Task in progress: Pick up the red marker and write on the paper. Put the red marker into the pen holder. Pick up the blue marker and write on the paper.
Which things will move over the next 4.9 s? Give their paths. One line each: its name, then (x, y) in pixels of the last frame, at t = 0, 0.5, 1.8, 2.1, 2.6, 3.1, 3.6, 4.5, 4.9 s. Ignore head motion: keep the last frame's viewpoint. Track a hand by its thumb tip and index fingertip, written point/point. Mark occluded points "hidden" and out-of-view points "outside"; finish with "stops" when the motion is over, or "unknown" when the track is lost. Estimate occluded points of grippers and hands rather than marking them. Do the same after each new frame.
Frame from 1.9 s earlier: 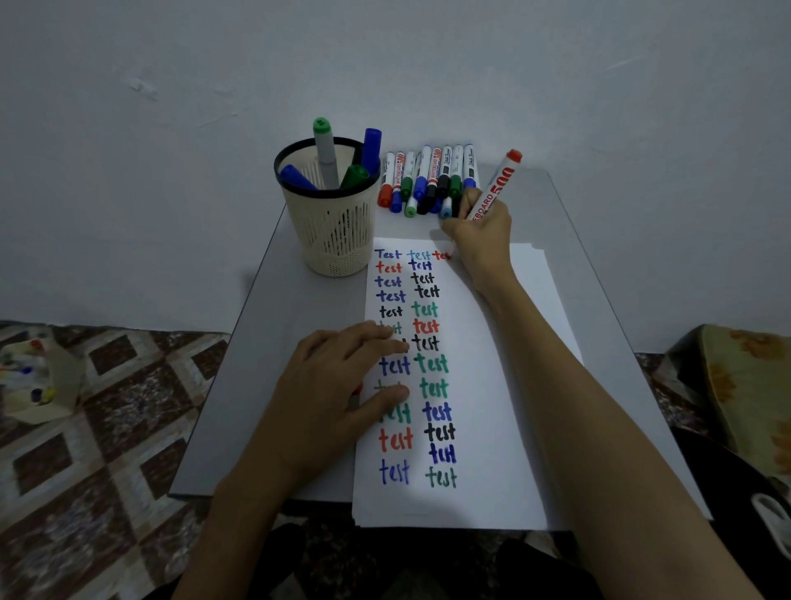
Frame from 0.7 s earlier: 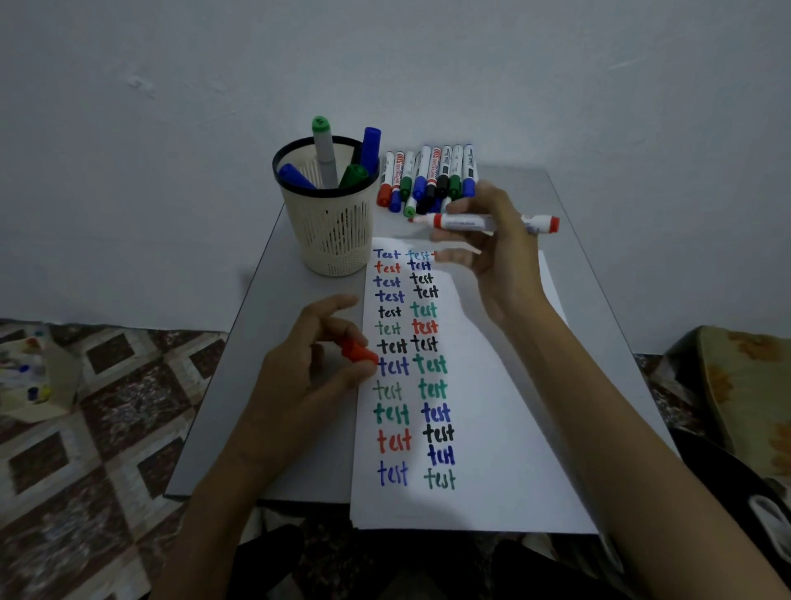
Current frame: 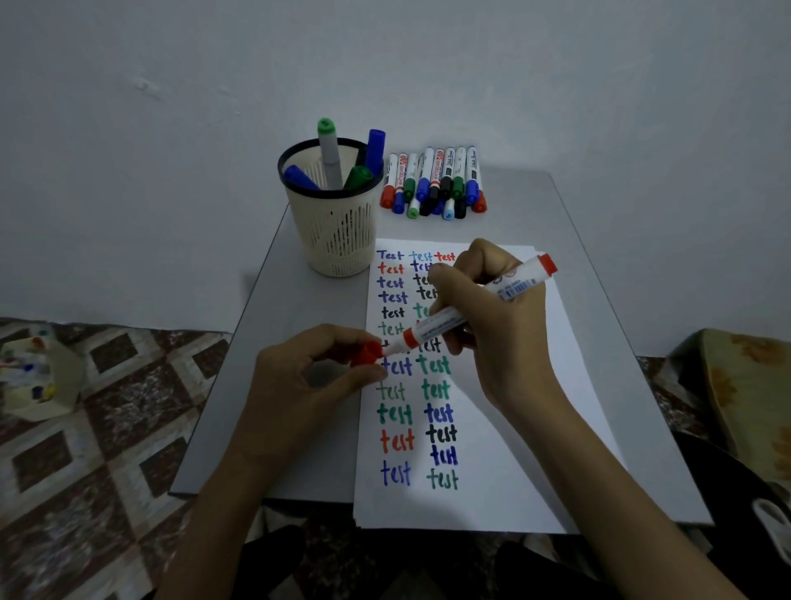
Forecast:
red-capped marker with red lettering: (470, 307) (431, 333) (313, 156) (351, 144) stops
blue-capped whiteboard marker: (472, 174) (472, 174) (472, 176) (474, 185) (494, 215) (435, 259) (481, 310) (494, 216) (485, 222)
left hand: (382, 367)/(374, 339) (381, 378)/(375, 357) (319, 140)/(321, 89) (281, 148)/(270, 100) (385, 300)/(404, 289) (433, 299)/(438, 316) (454, 336)/(461, 355) (392, 337)/(404, 316) (392, 337)/(404, 319)
right hand: (432, 272)/(454, 301) (395, 307)/(425, 333) (466, 218)/(474, 188) (470, 207)/(473, 199) (495, 216)/(509, 215) (458, 298)/(461, 282) (464, 295)/(457, 317) (446, 222)/(475, 220) (443, 235)/(466, 229)

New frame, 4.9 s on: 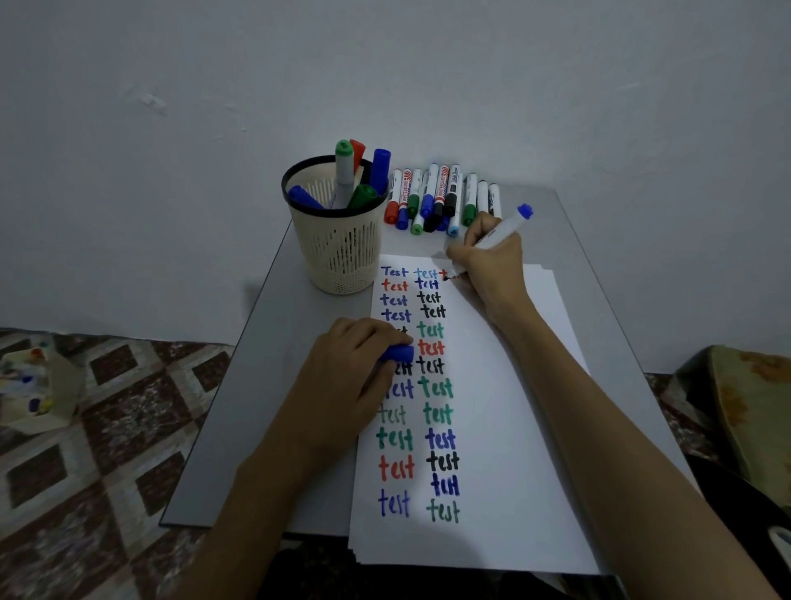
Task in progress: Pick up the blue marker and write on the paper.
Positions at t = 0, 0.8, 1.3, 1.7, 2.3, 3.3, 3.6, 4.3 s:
blue-capped whiteboard marker: (491, 240) (490, 239) (491, 238) (497, 236) (497, 234) (488, 296) (454, 316) (434, 310)
left hand: (395, 359)/(407, 339) (395, 358)/(406, 338) (395, 357)/(406, 339) (395, 357)/(406, 338) (395, 358)/(406, 338) (398, 339)/(402, 308) (396, 340)/(395, 311) (364, 315)/(375, 295)
right hand: (447, 253)/(471, 247) (449, 255)/(469, 249) (451, 254)/(471, 248) (455, 253)/(476, 244) (460, 251)/(480, 243) (460, 263)/(493, 286) (433, 288)/(473, 305) (507, 245)/(436, 292)

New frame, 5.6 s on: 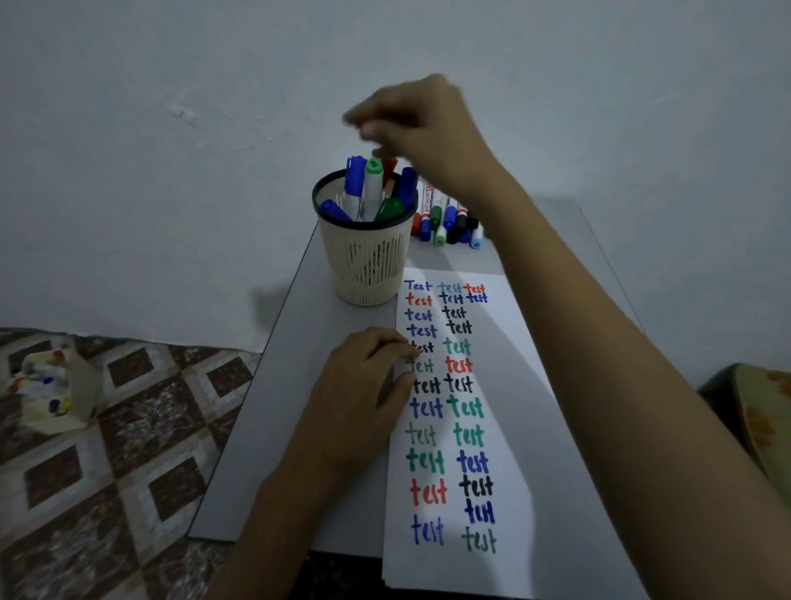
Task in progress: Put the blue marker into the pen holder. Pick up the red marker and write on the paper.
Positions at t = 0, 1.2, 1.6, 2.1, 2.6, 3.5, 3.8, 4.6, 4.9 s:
red-capped marker with plain white barrel: hidden (523, 265) (490, 345) (493, 367) (496, 369) (569, 275) (532, 249) (525, 260) (516, 260)
left hand: (419, 368)/(417, 349) (429, 356)/(423, 326) (443, 372)/(448, 346) (464, 387)/(466, 379) (464, 382)/(468, 386) (428, 371)/(445, 344) (426, 376)/(440, 347) (425, 376)/(434, 340) (425, 376)/(436, 339)
right hand: (369, 125)/(351, 116) (477, 283)/(467, 282) (450, 329)/(474, 341) (453, 353)/(493, 363) (456, 355)/(499, 365) (517, 267)/(527, 262) (476, 257)/(503, 259) (474, 276)/(495, 270) (465, 279)/(486, 273)

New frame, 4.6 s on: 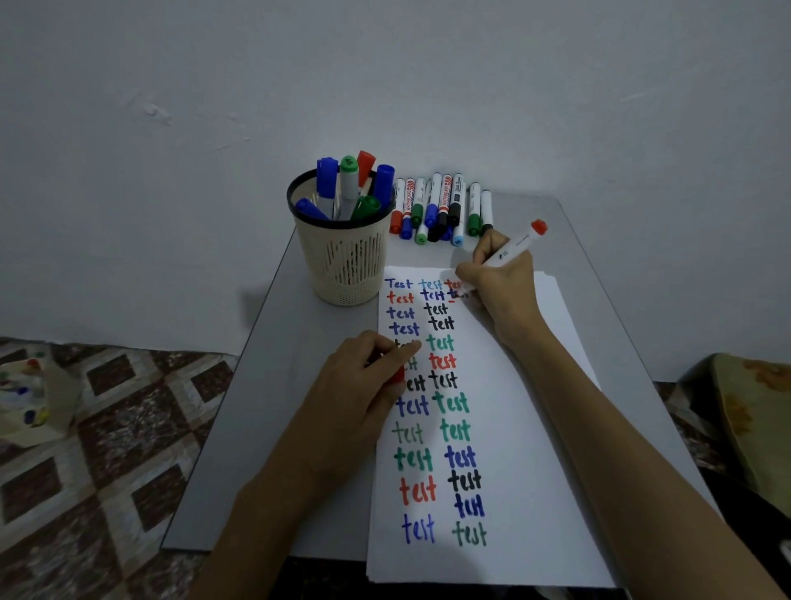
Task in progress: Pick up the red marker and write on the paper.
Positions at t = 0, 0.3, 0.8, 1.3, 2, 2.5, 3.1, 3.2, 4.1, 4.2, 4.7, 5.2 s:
red-capped marker with plain white barrel: (504, 256) (495, 257) (499, 257) (506, 256) (508, 255) (529, 249) (497, 320) (490, 323) (449, 354) (450, 359) (478, 324) (391, 79)
left hand: (405, 375)/(415, 339) (405, 375)/(417, 338) (406, 374)/(416, 338) (408, 375)/(416, 338) (406, 373)/(420, 334) (403, 370)/(398, 341) (404, 358)/(397, 324) (409, 362)/(402, 327) (404, 367)/(397, 334) (406, 371)/(399, 338) (423, 374)/(393, 302) (418, 405)/(403, 334)
right hand: (455, 273)/(475, 267) (446, 276)/(467, 270) (451, 276)/(474, 266) (460, 272)/(483, 266) (464, 268)/(486, 262) (474, 232)/(500, 242) (473, 287)/(500, 314) (463, 293)/(490, 318) (436, 352)/(426, 347) (438, 354)/(430, 352) (471, 333)/(456, 316) (388, 90)/(436, 16)

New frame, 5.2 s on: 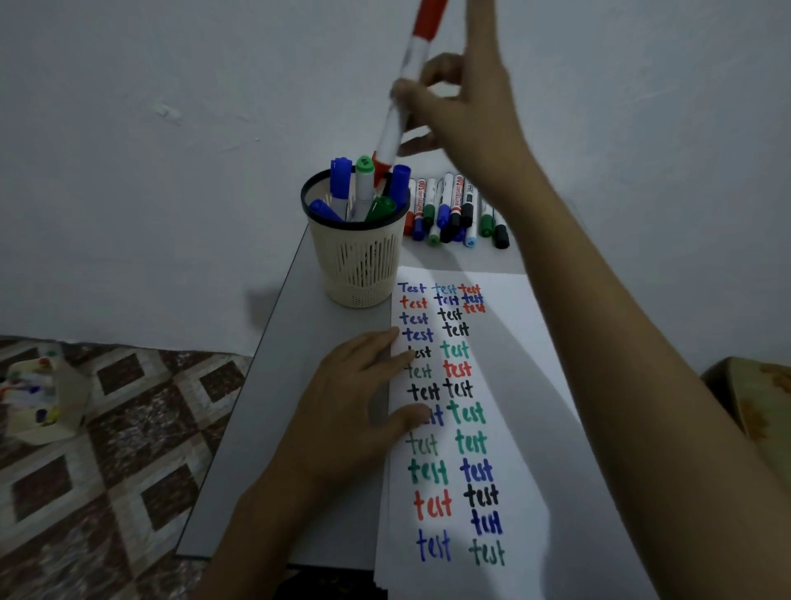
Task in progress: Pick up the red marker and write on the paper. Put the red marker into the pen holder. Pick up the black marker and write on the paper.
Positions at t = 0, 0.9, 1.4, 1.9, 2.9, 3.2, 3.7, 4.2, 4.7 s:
red-capped marker with plain white barrel: (409, 77) (333, 187) stops
black-capped white marker: (499, 228) (502, 218) (506, 222) (478, 354) (576, 274) (528, 269) (517, 275) (516, 274) (523, 273)
left hand: (435, 411)/(418, 338) (445, 422)/(432, 349) (437, 397)/(427, 339) (447, 388)/(446, 358) (421, 373)/(432, 346) (420, 381)/(426, 356) stops
right hand: (405, 88)/(455, 13) (493, 241)/(496, 227) (488, 253)/(485, 243) (445, 361)/(448, 363) (517, 273)/(533, 260) (473, 277)/(499, 278) (464, 292)/(490, 290) (465, 293)/(489, 291) (471, 291)/(495, 288)

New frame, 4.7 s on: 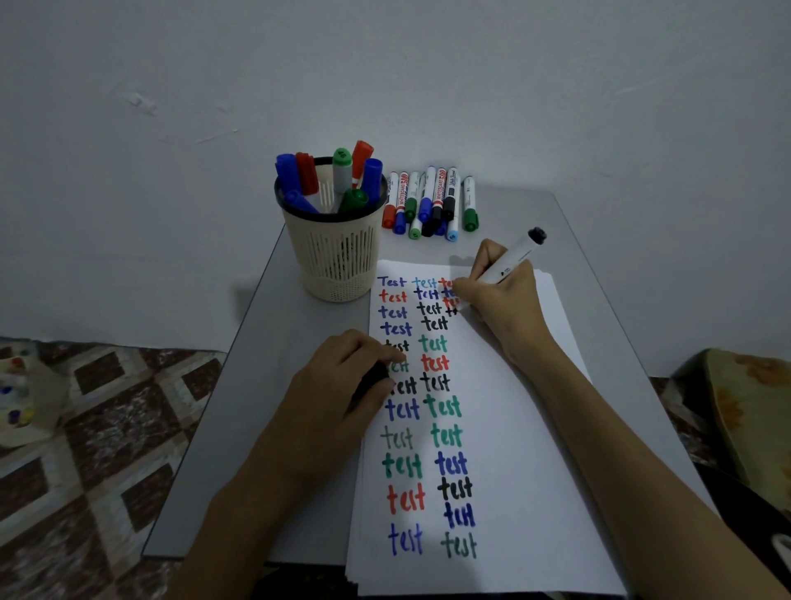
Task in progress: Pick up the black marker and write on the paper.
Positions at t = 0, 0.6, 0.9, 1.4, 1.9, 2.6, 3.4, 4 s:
black-capped white marker: (502, 266) (515, 265) (513, 265) (542, 260) (484, 294) (434, 337) (443, 264) (324, 125)
left hand: (395, 375)/(404, 355) (394, 374)/(403, 355) (391, 376)/(404, 355) (388, 369)/(394, 338) (384, 358)/(378, 311) (383, 363)/(374, 339) (381, 339)/(378, 296) (395, 377)/(404, 337)
right hand: (450, 285)/(474, 281) (463, 280)/(488, 277) (466, 278)/(490, 276) (482, 245)/(512, 254) (454, 258)/(488, 283) (409, 310)/(451, 325) (444, 269)/(425, 258) (327, 121)/(313, 40)

